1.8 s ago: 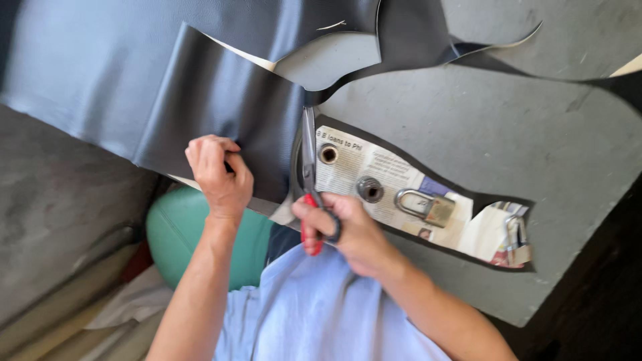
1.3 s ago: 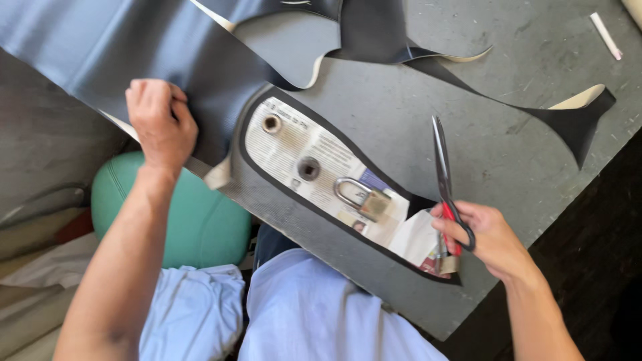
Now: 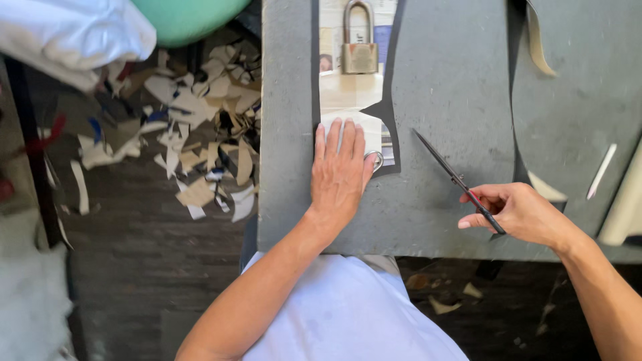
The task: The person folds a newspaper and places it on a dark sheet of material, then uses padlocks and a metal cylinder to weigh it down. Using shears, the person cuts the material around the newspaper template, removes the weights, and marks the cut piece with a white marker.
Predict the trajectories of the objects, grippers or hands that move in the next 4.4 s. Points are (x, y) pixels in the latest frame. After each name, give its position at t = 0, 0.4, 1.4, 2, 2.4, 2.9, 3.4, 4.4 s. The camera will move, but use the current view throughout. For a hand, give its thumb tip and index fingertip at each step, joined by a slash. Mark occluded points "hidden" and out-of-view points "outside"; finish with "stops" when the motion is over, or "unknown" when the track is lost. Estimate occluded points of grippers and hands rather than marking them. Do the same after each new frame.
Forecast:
red and black handled shears: (462, 185) (459, 144) (455, 129) (445, 126) (481, 76) (458, 65) (462, 66) (456, 74)
left hand: (374, 158)/(360, 126) (388, 156)/(375, 125) (387, 156)/(376, 125) (388, 156)/(373, 130) (388, 156)/(378, 122) (379, 154)/(385, 111) (380, 153)/(385, 112) unknown
right hand: (458, 224)/(466, 208) (480, 183)/(475, 164) (474, 165)/(475, 146) (470, 162)/(467, 146) (523, 103)/(501, 85) (507, 80)/(482, 67) (508, 86)/(487, 70) (495, 99)/(482, 80)

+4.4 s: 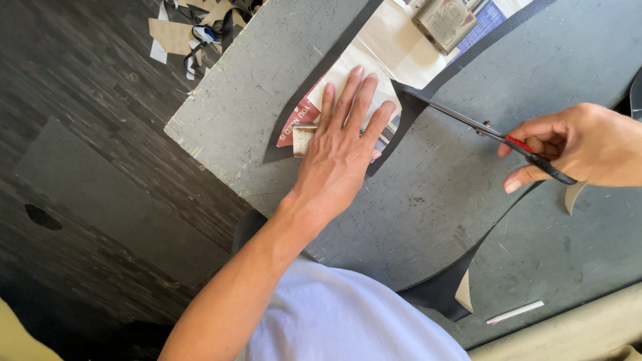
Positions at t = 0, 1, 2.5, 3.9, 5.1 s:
red and black handled shears: (497, 135) (493, 180) (462, 163) (467, 279) (447, 289)
small silver padlock: (304, 139) (304, 139) (304, 139) (304, 139) (327, 136)
right hand: (507, 187)/(510, 161) (508, 230)/(501, 204) (453, 208)/(465, 191) (431, 298)/(436, 285) (290, 153)/(316, 123)

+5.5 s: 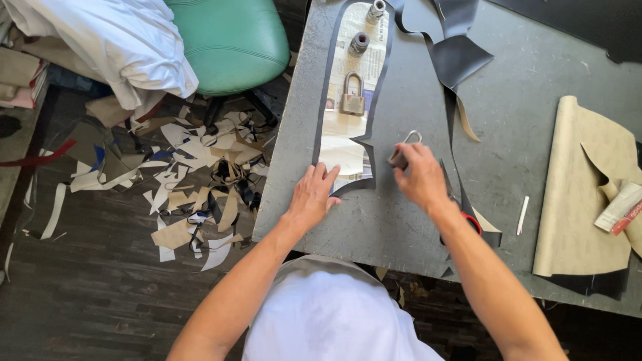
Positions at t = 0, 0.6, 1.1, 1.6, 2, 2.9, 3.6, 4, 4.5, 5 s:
long rounded dark leather piece: (349, 100) (349, 120) (338, 169) (336, 168) (363, 163) (368, 158) stops
newspaper template: (348, 100) (349, 115) (338, 159) (338, 162) (365, 157) (366, 154) (327, 170) (316, 164) (295, 175) (293, 175)
small silver padlock: (405, 150) (442, 142) stops
large brass padlock: (352, 96) (352, 96) (324, 169) (361, 81) (427, 73) (472, 96) stops
dark metal socket cylinder: (359, 43) (359, 43) (359, 43) (388, 59) (434, 89) (487, 123) stops
white marker pencil: (523, 215) (523, 215) (523, 215) (523, 215) (522, 213) (520, 211) (412, 161) (406, 153) (386, 151) (389, 156)
left hand: (338, 201)/(339, 164) (318, 222)/(332, 199) (306, 277)/(323, 256) (305, 279)/(323, 257) (306, 261)/(324, 243) (360, 213)/(363, 165) (298, 178)/(295, 158) (332, 164)/(324, 135) (356, 175)/(359, 125) (356, 175)/(361, 124)
right hand: (395, 168)/(395, 144) (349, 158)/(350, 133) (337, 191)/(319, 171) (353, 100)/(353, 74) (420, 85)/(428, 66) (515, 216)/(520, 215) (400, 148)/(392, 141) (398, 142)/(395, 134) (368, 146)/(364, 135) (375, 147)/(372, 141)

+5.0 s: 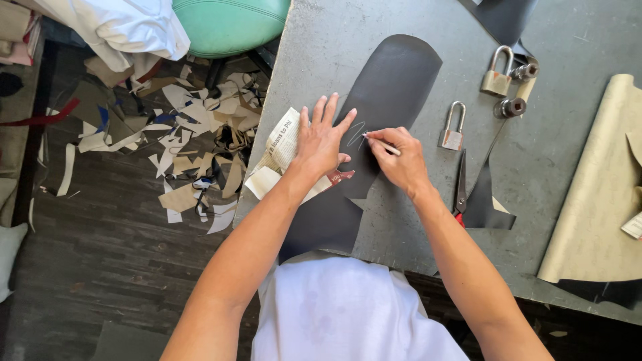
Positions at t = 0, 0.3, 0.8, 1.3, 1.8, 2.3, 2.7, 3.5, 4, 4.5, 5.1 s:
newspaper template: (281, 158) (280, 158) (281, 156) (283, 158) (290, 172) (357, 187) (597, 319) outside outside outside outside
white marker pencil: (385, 146) (387, 164) (373, 177) (404, 180) (443, 283) (488, 330) outside outside outside outside outside
left hand: (351, 161)/(359, 104) (345, 171)/(359, 104) (340, 176)/(359, 102) (345, 176)/(360, 105) (288, 173)/(317, 133) (357, 182)/(372, 172) (603, 337)/(607, 319) outside outside outside/(641, 259) outside
right hand: (370, 135)/(367, 127) (370, 158)/(367, 149) (365, 169)/(356, 158) (398, 166)/(400, 157) (432, 269)/(435, 261) (475, 310)/(475, 297) outside/(559, 354) outside outside outside outside

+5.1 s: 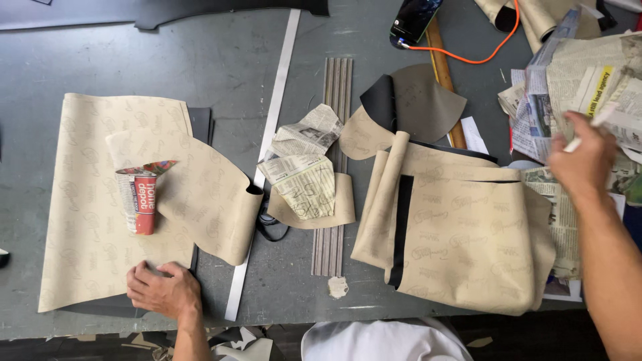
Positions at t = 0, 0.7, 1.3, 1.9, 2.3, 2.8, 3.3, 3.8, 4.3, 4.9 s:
white marker pencil: (589, 128) (486, 89) stops
right hand: (554, 134)/(562, 113) (462, 84)/(466, 68) stops

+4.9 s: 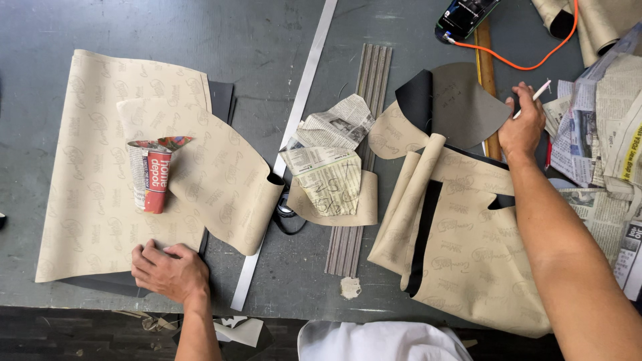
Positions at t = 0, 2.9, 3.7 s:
left hand: (161, 235)/(143, 230) (296, 296)/(290, 294) (301, 296)/(297, 294)

